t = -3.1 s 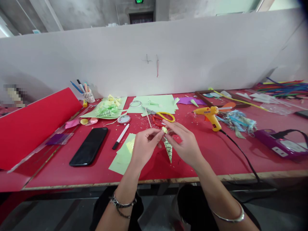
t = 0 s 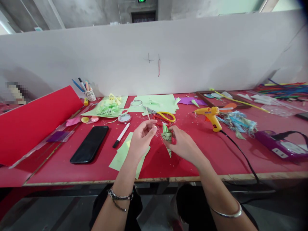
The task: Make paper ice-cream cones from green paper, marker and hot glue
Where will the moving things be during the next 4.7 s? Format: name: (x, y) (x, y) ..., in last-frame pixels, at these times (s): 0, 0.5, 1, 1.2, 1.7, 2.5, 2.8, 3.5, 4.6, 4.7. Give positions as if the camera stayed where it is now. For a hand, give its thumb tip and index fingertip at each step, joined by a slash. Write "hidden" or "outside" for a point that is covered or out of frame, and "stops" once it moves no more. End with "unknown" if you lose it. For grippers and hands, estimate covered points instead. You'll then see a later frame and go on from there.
green paper ice-cream cone with black grid: (167, 138) (164, 135) (169, 142) (168, 142) (169, 141) (169, 131) (162, 130) (152, 130) stops
small piece of yellow clay: hidden hidden hidden hidden hidden hidden hidden (175, 125) (183, 121) (179, 123)
left hand: (157, 128)/(158, 124) (155, 126)/(156, 124) (160, 129)/(162, 126) (161, 131)/(164, 128) (161, 131)/(164, 126) (169, 136)/(162, 118) (169, 137)/(169, 131) (166, 133)/(162, 131) (164, 131)/(163, 134) (167, 133)/(165, 134)
right hand: (165, 140)/(168, 133) (161, 143)/(161, 130) (173, 146)/(168, 126) (173, 146)/(168, 126) (173, 145)/(167, 125) (168, 140)/(166, 126) (164, 141)/(161, 122) (175, 127)/(175, 123) (186, 123)/(181, 121) (183, 125)/(178, 122)

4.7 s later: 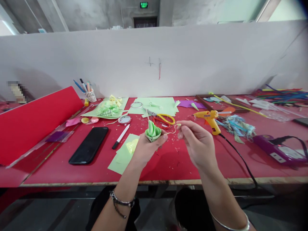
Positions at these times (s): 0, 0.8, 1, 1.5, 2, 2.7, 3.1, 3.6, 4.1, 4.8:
green paper ice-cream cone with black grid: (153, 133) (153, 133) (154, 132) (155, 133) (151, 132) (160, 136) (162, 137) (163, 138) (164, 138) (159, 136)
small piece of yellow clay: (179, 126) (170, 134) (171, 132) (170, 131) (169, 130) hidden hidden hidden hidden hidden
left hand: (166, 135)/(165, 136) (168, 135)/(167, 136) (167, 134)/(166, 135) (169, 136)/(167, 139) (165, 133)/(163, 137) (173, 139)/(165, 145) (174, 141)/(168, 145) (174, 143)/(167, 146) (175, 143)/(169, 147) (172, 142)/(168, 141)
right hand: (182, 127)/(178, 124) (172, 133)/(173, 132) (172, 133)/(172, 131) (171, 133)/(169, 131) (174, 132)/(169, 128) (175, 132)/(170, 129) (173, 135)/(171, 133) (172, 137)/(168, 135) (172, 137)/(170, 136) (170, 141)/(166, 133)

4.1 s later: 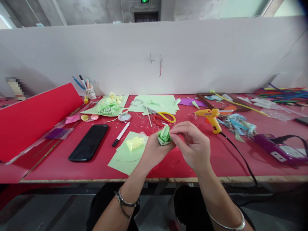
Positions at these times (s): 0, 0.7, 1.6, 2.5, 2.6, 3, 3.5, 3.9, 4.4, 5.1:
green paper ice-cream cone with black grid: (165, 136) (160, 133) (155, 130) (154, 129) (154, 129) (154, 129) (154, 130) (153, 129) (155, 131) (163, 134)
left hand: (176, 141)/(169, 144) (173, 140)/(169, 139) (170, 132)/(168, 129) (168, 131)/(166, 136) (168, 130)/(166, 138) (167, 130)/(165, 136) (168, 131)/(165, 133) (167, 130)/(166, 136) (169, 133)/(166, 136) (174, 137)/(171, 137)
right hand: (173, 134)/(171, 133) (171, 139)/(167, 130) (172, 133)/(168, 133) (172, 135)/(168, 135) (172, 134)/(168, 134) (172, 133)/(166, 132) (174, 132)/(174, 130) (175, 130)/(170, 128) (179, 128)/(172, 126) (177, 131)/(173, 128)

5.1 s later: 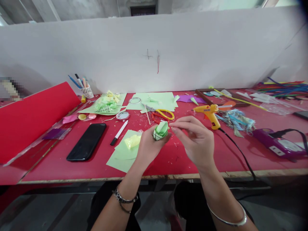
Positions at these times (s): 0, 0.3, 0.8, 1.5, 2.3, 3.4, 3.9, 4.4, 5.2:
green paper ice-cream cone with black grid: (161, 132) (163, 133) (163, 133) (165, 134) (157, 129) (154, 126) (154, 126) (157, 126) (160, 126)
small piece of yellow clay: hidden hidden hidden hidden (170, 127) hidden hidden (172, 127) (176, 124)
left hand: (171, 134)/(168, 134) (174, 135)/(173, 135) (176, 135)/(174, 135) (176, 136)/(173, 137) (170, 134)/(170, 130) (166, 127)/(162, 134) (165, 128)/(164, 133) (166, 129)/(166, 133) (158, 123)/(163, 124)
right hand: (175, 128)/(170, 125) (173, 129)/(168, 125) (175, 129)/(169, 127) (176, 129)/(174, 127) (172, 129)/(166, 124) (169, 130)/(161, 123) (169, 131)/(162, 127) (175, 128)/(170, 125) (178, 127)/(176, 124)

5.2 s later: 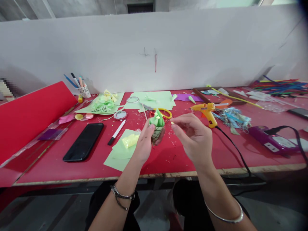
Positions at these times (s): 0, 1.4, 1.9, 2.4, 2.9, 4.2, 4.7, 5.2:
green paper ice-cream cone with black grid: (157, 125) (162, 128) (163, 129) (164, 129) (165, 129) (164, 128) (160, 127) (155, 131)
left hand: (155, 122)/(160, 122) (158, 123)/(165, 133) (159, 124)/(165, 132) (160, 124)/(164, 134) (161, 126)/(167, 123) (166, 135)/(167, 124) (169, 136)/(162, 122) (171, 137)/(164, 134)
right hand: (174, 125)/(172, 122) (172, 128)/(167, 125) (172, 130)/(171, 127) (173, 129)/(172, 128) (173, 128)/(173, 125) (172, 129)/(170, 127) (174, 128)/(170, 124) (161, 141)/(158, 122)

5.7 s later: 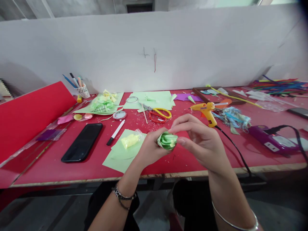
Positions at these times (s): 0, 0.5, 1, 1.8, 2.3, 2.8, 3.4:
green paper ice-cream cone with black grid: (167, 141) (166, 142) (165, 143) (162, 132) (150, 128) (149, 126) (152, 123)
left hand: (172, 146)/(169, 144) (174, 146)/(171, 141) (173, 146)/(168, 143) (174, 138)/(165, 140) (164, 131)/(160, 134) (161, 133)/(156, 131) (158, 129)/(157, 131)
right hand: (175, 138)/(170, 133) (173, 142)/(173, 141) (171, 142)/(173, 143) (183, 119)/(177, 119) (165, 133)/(160, 129) (158, 139)/(152, 136) (159, 133)/(159, 137)

